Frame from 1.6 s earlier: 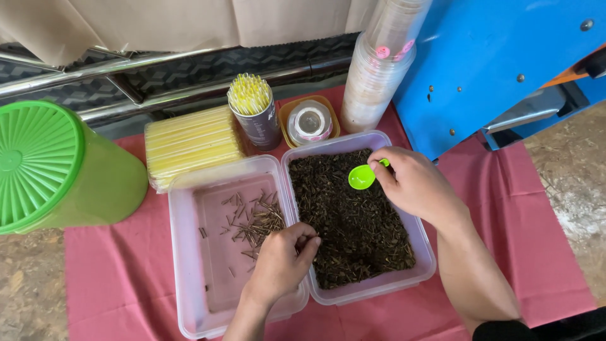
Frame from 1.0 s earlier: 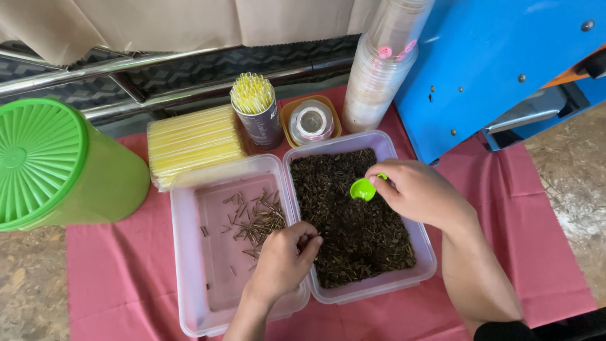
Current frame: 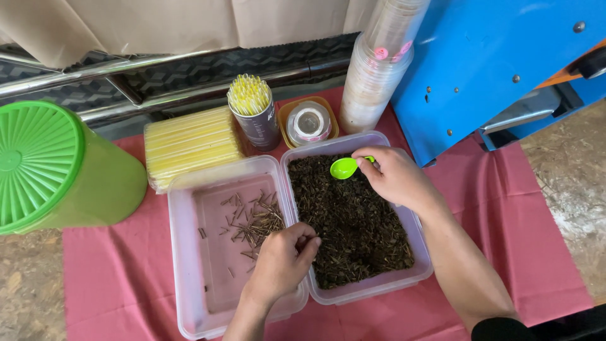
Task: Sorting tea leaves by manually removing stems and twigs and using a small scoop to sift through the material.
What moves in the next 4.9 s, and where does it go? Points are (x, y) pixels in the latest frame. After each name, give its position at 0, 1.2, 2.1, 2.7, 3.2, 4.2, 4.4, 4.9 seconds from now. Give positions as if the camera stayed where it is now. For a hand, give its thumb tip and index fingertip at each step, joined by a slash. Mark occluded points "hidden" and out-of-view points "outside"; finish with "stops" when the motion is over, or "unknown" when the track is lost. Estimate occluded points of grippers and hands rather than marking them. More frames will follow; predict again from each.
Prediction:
small green plastic scoop: (348, 167) (348, 183) (341, 190) (339, 193) (337, 193) (334, 199) (332, 209) (329, 212)
short brown tea stem: hidden hidden (327, 199) (326, 202) (325, 201) (320, 209) (316, 219) hidden
left hand: (316, 241)/(317, 244) (314, 238)/(317, 240) (298, 230)/(291, 238) (291, 230)/(300, 227) (248, 237)/(252, 236) (297, 222)/(293, 224) (315, 226)/(308, 222) (312, 226)/(306, 236)
right hand: (358, 160)/(351, 156) (369, 160)/(359, 170) (361, 171)/(349, 177) (357, 176)/(347, 180) (356, 176)/(346, 179) (353, 181)/(342, 186) (349, 191)/(338, 196) (347, 198)/(335, 200)

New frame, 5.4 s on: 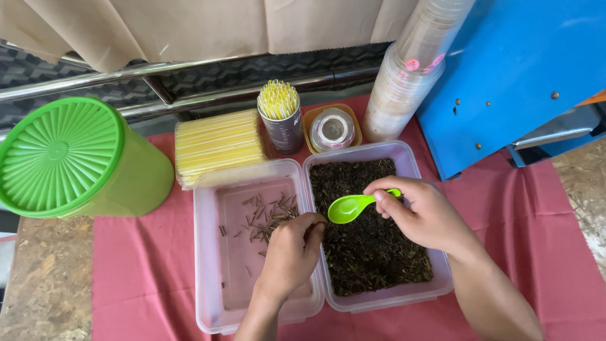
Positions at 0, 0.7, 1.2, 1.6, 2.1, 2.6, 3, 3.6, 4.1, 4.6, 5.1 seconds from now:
small green plastic scoop: (354, 206) (367, 189) (385, 183) (379, 183) (376, 184) (372, 189) (371, 190) (370, 189) (370, 187) (379, 178) (373, 189)
left hand: (319, 228)/(326, 228) (268, 218)/(269, 230) (264, 223)/(270, 225) (277, 226)/(283, 221) (278, 229)/(280, 228) (283, 234)/(286, 227) (283, 235)/(286, 233) (283, 235)/(286, 234) (277, 233)/(280, 231) (256, 238)/(246, 253) (330, 248)/(325, 252)
right hand: (378, 197)/(365, 193) (396, 182)/(385, 179) (419, 176)/(405, 173) (410, 176)/(398, 174) (408, 179)/(396, 176) (402, 186)/(391, 180) (401, 188)/(389, 181) (399, 189)/(387, 182) (398, 186)/(387, 180) (395, 173)/(389, 170) (383, 179)/(378, 182)

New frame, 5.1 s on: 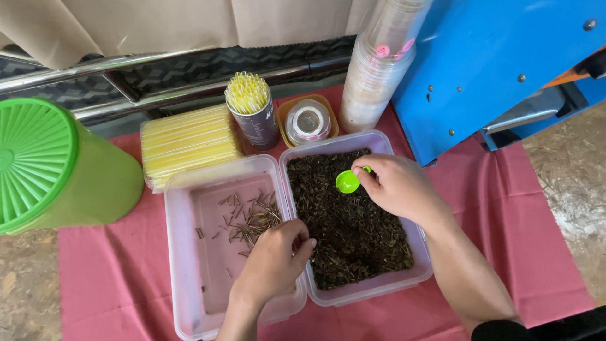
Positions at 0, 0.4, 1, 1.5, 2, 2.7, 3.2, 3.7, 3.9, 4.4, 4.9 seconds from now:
small green plastic scoop: (350, 180) (349, 185) (346, 191) (341, 196) (334, 194) (331, 202) (334, 204) stops
left hand: (311, 244)/(305, 247) (312, 244)/(305, 247) (310, 243)/(304, 247) (308, 241)/(306, 245) (313, 244)/(317, 222) (317, 245)/(319, 218) (319, 246)/(321, 218) (317, 246)/(319, 207) (316, 246)/(315, 227) (319, 248)/(321, 219) (316, 245)/(317, 226)
right hand: (360, 169)/(354, 173) (357, 170)/(353, 172) (354, 170)/(351, 179) (349, 180)/(345, 180) (346, 188)/(341, 186) (339, 196)/(337, 197) (341, 192)/(338, 191) (343, 184)/(341, 189) (344, 186)/(340, 188) (340, 188)/(338, 191) (341, 183)/(341, 190)

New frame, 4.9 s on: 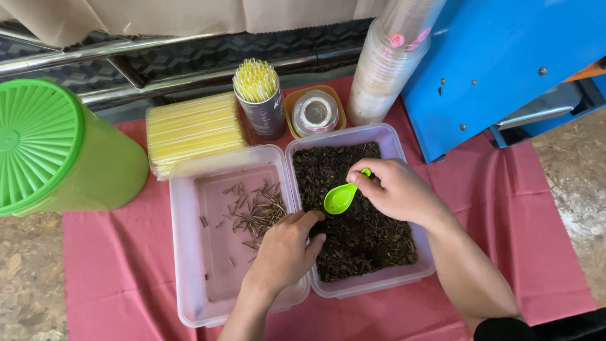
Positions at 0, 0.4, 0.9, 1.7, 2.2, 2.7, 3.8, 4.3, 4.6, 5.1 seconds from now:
small green plastic scoop: (343, 196) (342, 197) (342, 198) (343, 198) (340, 200) (339, 194) (375, 170) (373, 171) (376, 174) (376, 185)
thin brown tea twig: hidden hidden hidden (329, 209) (322, 211) (314, 212) hidden hidden hidden hidden
left hand: (321, 236)/(322, 218) (323, 238)/(325, 215) (324, 239)/(325, 209) (324, 239)/(329, 211) (314, 219)/(310, 210) (310, 218)/(301, 233) (255, 221)/(260, 225) (255, 214)/(244, 235) (305, 231)/(291, 236) (316, 239)/(306, 241)
right hand: (349, 175)/(348, 182) (347, 178)/(344, 183) (348, 176)/(347, 184) (349, 175)/(347, 184) (356, 175)/(348, 184) (359, 175)/(351, 179) (394, 157)/(385, 158) (389, 158)/(382, 161) (383, 160)/(379, 161) (381, 167)/(376, 169)

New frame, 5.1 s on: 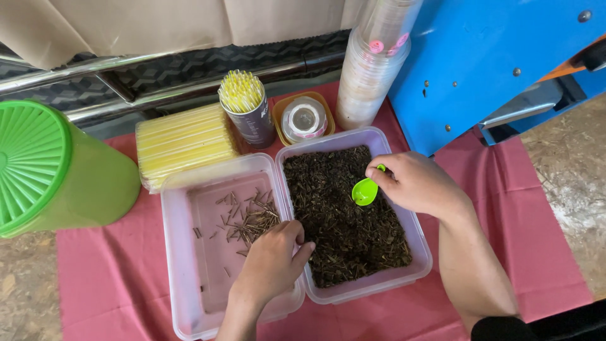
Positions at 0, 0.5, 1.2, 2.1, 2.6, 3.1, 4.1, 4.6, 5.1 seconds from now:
small green plastic scoop: (366, 189) (360, 181) (355, 182) (354, 185) (349, 177) (343, 179) (350, 180) (347, 182) (347, 190)
small dark tea stem piece: hidden hidden hidden hidden hidden hidden hidden (333, 193) (331, 205)
right hand: (370, 171)/(365, 173) (368, 159)/(370, 172) (361, 165)/(358, 170) (360, 164)/(359, 173) (356, 158)/(355, 167) (348, 165)/(345, 165) (356, 158)/(356, 169) (351, 157)/(354, 171) (358, 163)/(356, 177)

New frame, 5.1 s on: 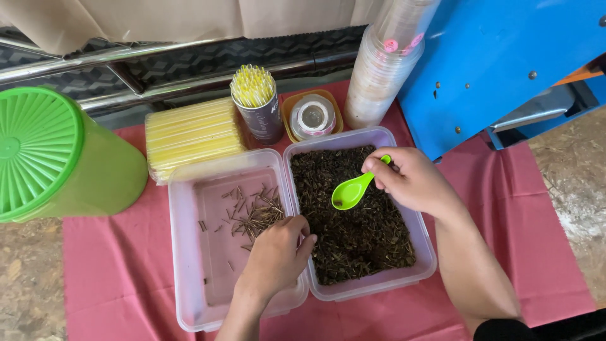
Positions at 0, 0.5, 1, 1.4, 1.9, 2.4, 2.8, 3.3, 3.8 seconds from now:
small green plastic scoop: (355, 189) (347, 194) (339, 214) (339, 216) (341, 214) (339, 215) (341, 210) (333, 216) (331, 218)
small dark tea stem piece: (338, 203) (336, 202) (329, 226) (331, 225) (332, 225) (331, 224) (330, 221) hidden hidden
left hand: (311, 239)/(304, 238) (308, 232)/(308, 228) (316, 240)/(314, 228) (316, 242)/(319, 227) (319, 243)/(320, 224) (319, 245)/(322, 223) (320, 246)/(328, 219) (318, 230)/(310, 228) (314, 230)/(309, 233)
right hand: (368, 162)/(364, 176) (356, 177)/(354, 181) (342, 191)/(343, 198) (344, 190)/(348, 201) (347, 188)/(354, 200) (345, 189)/(353, 199) (347, 184)/(347, 192) (340, 191)/(341, 200) (338, 197)/(337, 202)

